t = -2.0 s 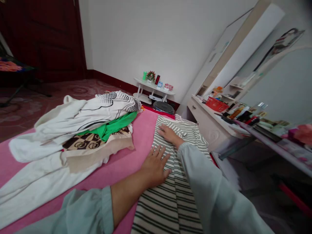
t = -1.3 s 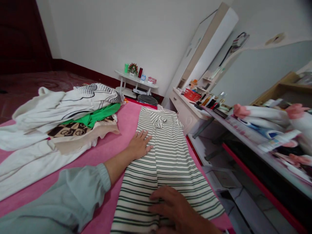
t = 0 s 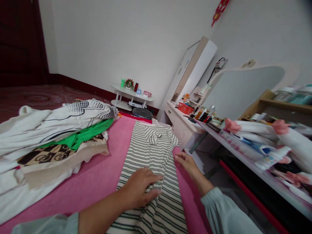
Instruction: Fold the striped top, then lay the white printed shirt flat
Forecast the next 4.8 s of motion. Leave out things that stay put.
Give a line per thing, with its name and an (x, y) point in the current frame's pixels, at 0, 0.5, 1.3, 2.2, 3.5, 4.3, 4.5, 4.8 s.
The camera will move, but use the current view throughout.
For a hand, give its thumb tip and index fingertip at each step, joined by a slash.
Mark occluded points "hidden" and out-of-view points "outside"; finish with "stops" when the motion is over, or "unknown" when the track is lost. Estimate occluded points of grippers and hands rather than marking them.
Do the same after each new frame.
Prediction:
green-striped white top: (155, 169) (152, 161) (141, 164) (147, 188) (148, 176) (151, 167) stops
left hand: (161, 193)/(164, 180) (156, 195)/(159, 192) (154, 207)/(160, 210) (152, 200)/(160, 201) (159, 191)/(160, 188) (155, 169)/(155, 158) (155, 169)/(155, 158) (152, 164)/(149, 152)
right hand: (174, 158)/(175, 157) (174, 138)/(174, 140) (136, 139)/(140, 134) outside (190, 231)/outside (175, 169)/(174, 172) (166, 158)/(165, 154) (157, 144)/(155, 143)

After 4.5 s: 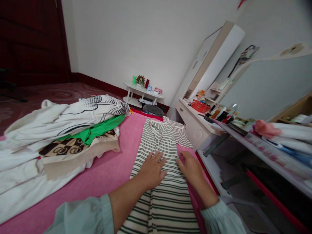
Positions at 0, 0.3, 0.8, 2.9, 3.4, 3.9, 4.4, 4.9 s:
green-striped white top: (163, 168) (163, 165) (156, 159) (159, 201) (154, 158) stops
left hand: (167, 172)/(167, 159) (165, 165)/(161, 152) (164, 166)/(162, 151) outside (142, 136)/(141, 130) (151, 145)/(151, 137) (159, 161)/(158, 147) (149, 171)/(150, 156)
right hand: (179, 160)/(178, 156) (169, 143)/(167, 143) (147, 137)/(147, 134) outside (172, 146)/(173, 140) (173, 144)/(175, 135) (161, 148)/(162, 140) unknown

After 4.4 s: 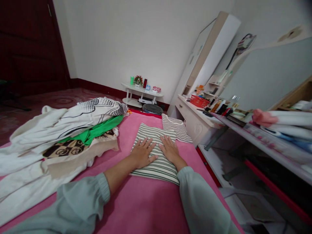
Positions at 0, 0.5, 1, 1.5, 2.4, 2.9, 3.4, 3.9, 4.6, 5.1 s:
green-striped white top: (155, 153) (154, 154) (154, 156) (153, 158) (155, 147) (98, 135) (142, 176) (143, 168) (150, 169) (156, 168)
left hand: (158, 157)/(157, 144) (148, 167)/(148, 153) (139, 182)/(139, 162) (132, 165)/(125, 159) (134, 173)/(133, 173) (117, 154)/(112, 155) (143, 176)/(142, 176) (119, 159)/(109, 161) (143, 163)/(142, 158) (160, 163)/(160, 170)

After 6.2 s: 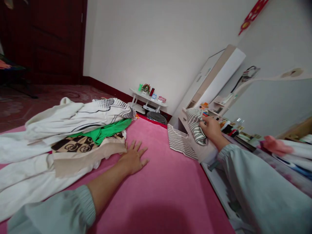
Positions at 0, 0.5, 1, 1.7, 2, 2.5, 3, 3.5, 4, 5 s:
green-striped white top: (196, 126) (178, 138) (180, 140) (178, 140) (178, 140) (183, 144) stops
white shirt with black print: (95, 114) (95, 114) (95, 114) (95, 114) (95, 114) (95, 114) (95, 114) (95, 114) (102, 111) (102, 118)
right hand: (201, 122)/(199, 120) (179, 137)/(180, 140) (187, 142)/(187, 143) (191, 147)/(191, 143) (192, 146)/(193, 143) (177, 148)/(180, 144) (159, 160)/(165, 155) (154, 163)/(154, 157) stops

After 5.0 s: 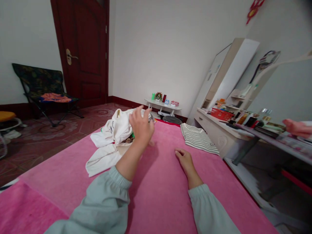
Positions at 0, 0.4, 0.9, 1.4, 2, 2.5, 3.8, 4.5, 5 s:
white shirt with black print: (136, 122) (137, 119) (150, 129) (156, 143) (166, 142) (172, 139) (166, 156) (174, 171) (171, 144)
left hand: (151, 121)/(151, 110) (137, 126)/(124, 113) (173, 148)/(184, 137) (159, 139)/(161, 134) (157, 164)/(160, 149) (165, 143)/(163, 145) (163, 148)/(155, 139) (169, 153)/(171, 150) (160, 134)/(156, 126)
right hand: (176, 151)/(174, 149) (175, 153)/(173, 151) (185, 144)/(180, 145) (178, 152)/(179, 149) (205, 150)/(208, 150) (204, 141)/(211, 141) (178, 157)/(184, 148) (199, 139)/(201, 139) (191, 144)/(195, 144)

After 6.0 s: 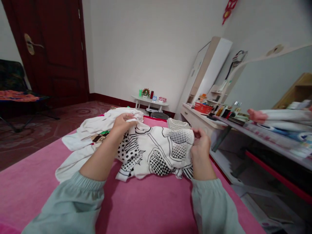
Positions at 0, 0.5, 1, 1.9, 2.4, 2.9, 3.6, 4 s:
white shirt with black print: (157, 151) (155, 156) (151, 154) (153, 181) (160, 188) (156, 195) (160, 136) (160, 136)
left hand: (140, 120)/(135, 115) (147, 140)/(140, 141) (143, 148)/(146, 139) (113, 188)/(139, 165) (113, 196)/(141, 187) unknown
right hand: (196, 126)/(194, 130) (172, 141)/(172, 144) (161, 153)/(157, 147) (203, 186)/(186, 164) (220, 182)/(208, 171) (219, 183)/(218, 185) (182, 166)/(177, 160) (184, 159)/(186, 148)

